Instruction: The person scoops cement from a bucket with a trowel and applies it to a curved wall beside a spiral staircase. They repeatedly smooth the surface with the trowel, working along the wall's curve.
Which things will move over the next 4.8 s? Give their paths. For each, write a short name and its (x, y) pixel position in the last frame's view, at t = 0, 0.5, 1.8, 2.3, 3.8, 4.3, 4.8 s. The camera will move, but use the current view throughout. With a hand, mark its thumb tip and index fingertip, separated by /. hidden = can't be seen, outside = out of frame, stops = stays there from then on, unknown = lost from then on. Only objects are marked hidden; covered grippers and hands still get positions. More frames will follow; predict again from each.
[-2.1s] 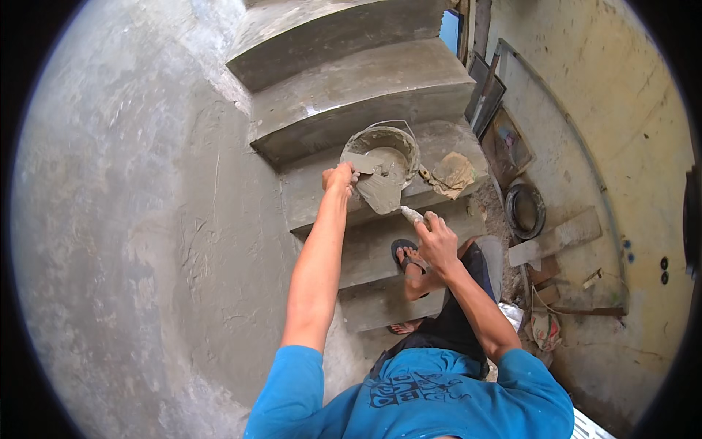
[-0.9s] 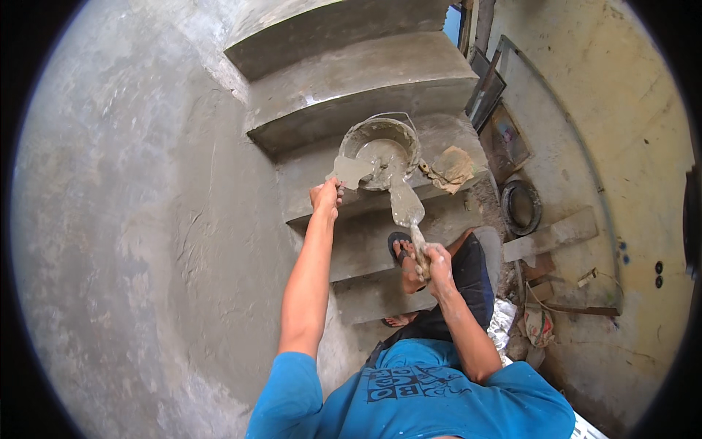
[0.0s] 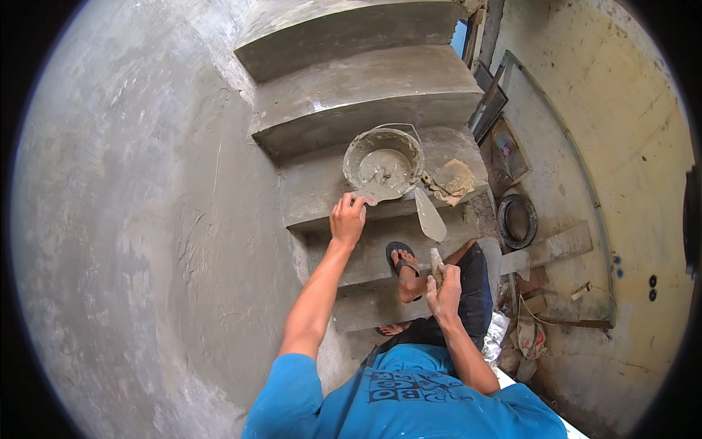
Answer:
pointed trowel with wooden handle: (437, 238) (407, 231) (410, 196) (427, 241) (397, 205) (396, 200) (404, 201)
flat plastering scraper: (373, 193) (371, 198) (364, 189) (359, 185) (364, 202) (364, 197) (358, 192)
right hand: (432, 279)/(441, 266) (421, 274)/(426, 259) (425, 223)/(421, 220) (435, 272)/(436, 268) (412, 240)/(416, 227) (406, 232)/(412, 219) (409, 234)/(417, 224)

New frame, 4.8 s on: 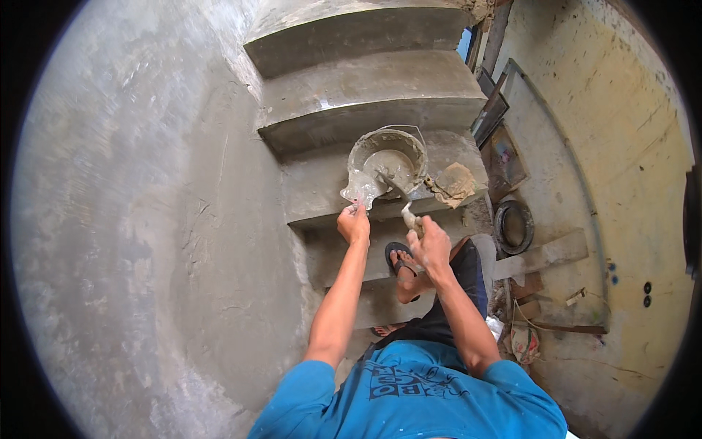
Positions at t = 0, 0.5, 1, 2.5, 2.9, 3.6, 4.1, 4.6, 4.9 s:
pointed trowel with wooden handle: (407, 201) (411, 230) (405, 203) (393, 200) stops
flat plastering scraper: (361, 191) (348, 200) (351, 199) (312, 250) (314, 243) (300, 259) (294, 223) (271, 229) (243, 264)
left hand: (361, 204)/(358, 206) (347, 218)/(347, 217) (350, 217)/(351, 218) (323, 273)/(324, 272) (323, 295)/(305, 291) (253, 390)/(217, 380) (231, 397)/(204, 382) stops
right hand: (411, 233)/(420, 224) (424, 254)/(420, 255) (408, 241)/(412, 225) (337, 255)/(334, 255) (327, 250)/(324, 253) (309, 260)/(315, 267) (297, 228)/(302, 229) (273, 235)/(279, 236) (241, 266)/(247, 262)

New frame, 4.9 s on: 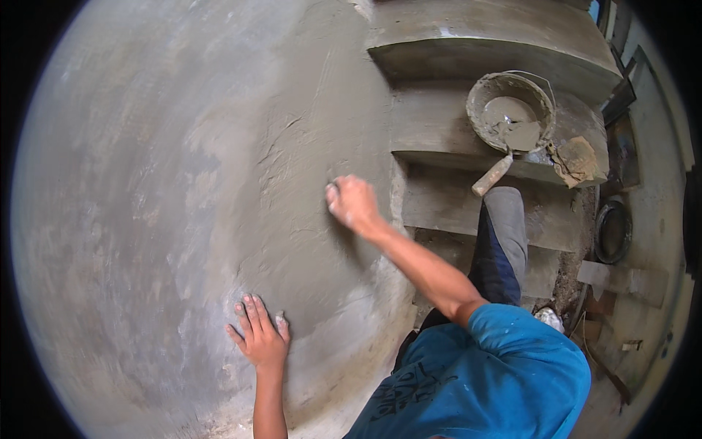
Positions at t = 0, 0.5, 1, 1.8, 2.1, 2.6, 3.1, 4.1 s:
flat plastering scraper: (331, 187) (392, 187) (347, 189) (383, 214) (322, 246) (367, 139) (277, 180) (279, 247)
left hand: (275, 318)/(252, 299) (274, 302)/(256, 275) (272, 300)/(260, 273) (272, 306)/(262, 277) (274, 306)/(263, 277) (274, 302)/(263, 274) (277, 303)/(264, 276) (282, 315)/(274, 295)
right hand: (328, 188)/(336, 184) (387, 189)/(395, 193) (346, 201)/(354, 200) (382, 216)/(390, 219) (321, 259)/(336, 261) (367, 142)/(377, 144) (272, 194)/(291, 194) (308, 269)/(299, 255)

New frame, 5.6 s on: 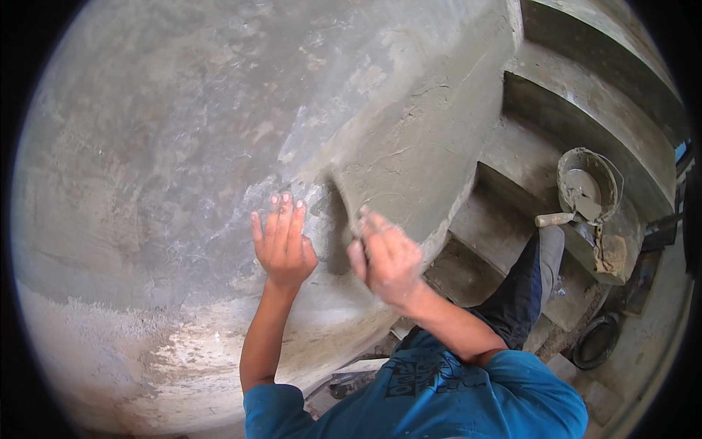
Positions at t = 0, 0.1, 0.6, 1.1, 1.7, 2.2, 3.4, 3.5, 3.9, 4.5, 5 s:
flat plastering scraper: (348, 202) (350, 179) (433, 248) (606, 190) (589, 181) (505, 167) (488, 112) (486, 114) (460, 148) (451, 204) (503, 108)
left hand: (295, 232)/(298, 201) (291, 237)/(291, 211) (300, 261)/(278, 239) (533, 241)/(519, 220) (556, 224)/(545, 230) (487, 256)/(484, 230) unknown
right hand: (358, 238)/(364, 225) (362, 225)/(364, 212) (436, 259)/(439, 247) (608, 191)/(611, 191) (603, 178)/(606, 179) (514, 187)/(518, 187) (488, 128)/(492, 119) (485, 130)/(490, 121) (459, 172)/(467, 156) (453, 215)/(462, 202) (499, 125)/(505, 118)

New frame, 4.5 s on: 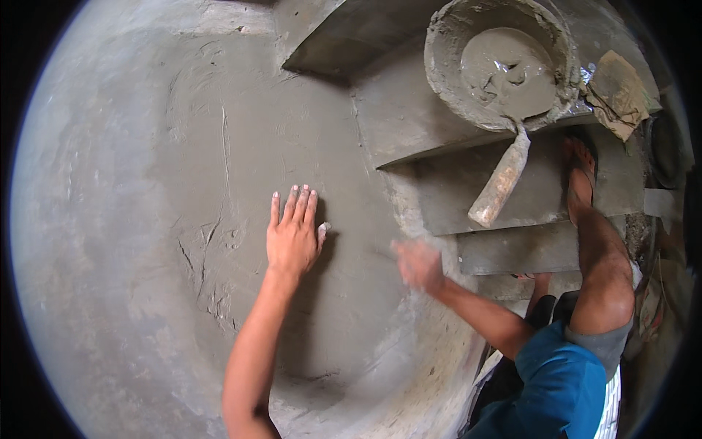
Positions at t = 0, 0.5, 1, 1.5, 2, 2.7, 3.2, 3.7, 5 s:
flat plastering scraper: (384, 252) (336, 88) (349, 146) (344, 108) (366, 214) (398, 310) (395, 271) (402, 255) (299, 89)
left hand: (319, 223)/(309, 190) (328, 221)/(318, 188) (334, 211)/(324, 178) (333, 219)/(324, 186) (342, 247)/(335, 215) (346, 267)/(342, 235) (353, 284)/(350, 251) (351, 285)/(348, 252) (315, 264)/(304, 228)
right hand: (399, 256)/(391, 241) (353, 105)/(350, 92) (371, 162)/(363, 146) (363, 124)/(357, 109) (393, 230)/(378, 213) (415, 313)/(405, 304) (415, 281)/(403, 268) (421, 282)/(415, 266) (321, 110)/(312, 99)

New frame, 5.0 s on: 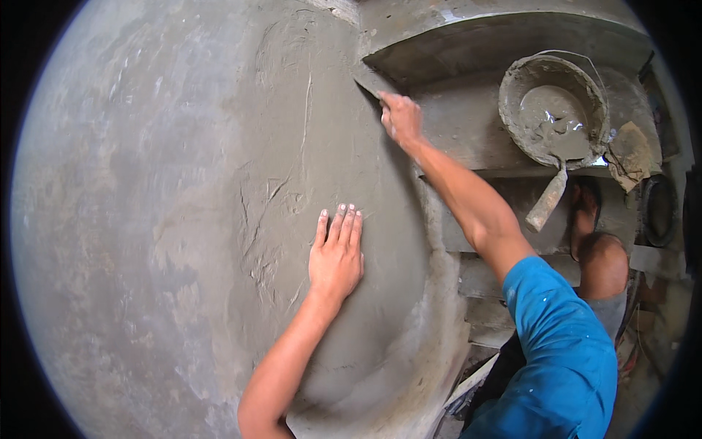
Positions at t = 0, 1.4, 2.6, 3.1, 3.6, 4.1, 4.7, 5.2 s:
flat plastering scraper: (371, 85) (424, 249) (243, 214) (217, 301) (392, 132) (366, 257) (374, 380) (386, 120)
left hand: (355, 251)/(356, 213) (350, 304)/(347, 270) (369, 337)/(367, 309) (366, 333)/(365, 307) (338, 296)/(334, 258) (336, 326)/(337, 293) (333, 354)/(332, 322) (328, 243)/(330, 198)
right hand: (386, 110)/(380, 97) (438, 260)/(436, 253) (260, 250)/(256, 245) (268, 314)/(254, 314) (402, 145)/(408, 137) (385, 281)/(380, 269) (396, 385)/(394, 380) (399, 134)/(408, 128)

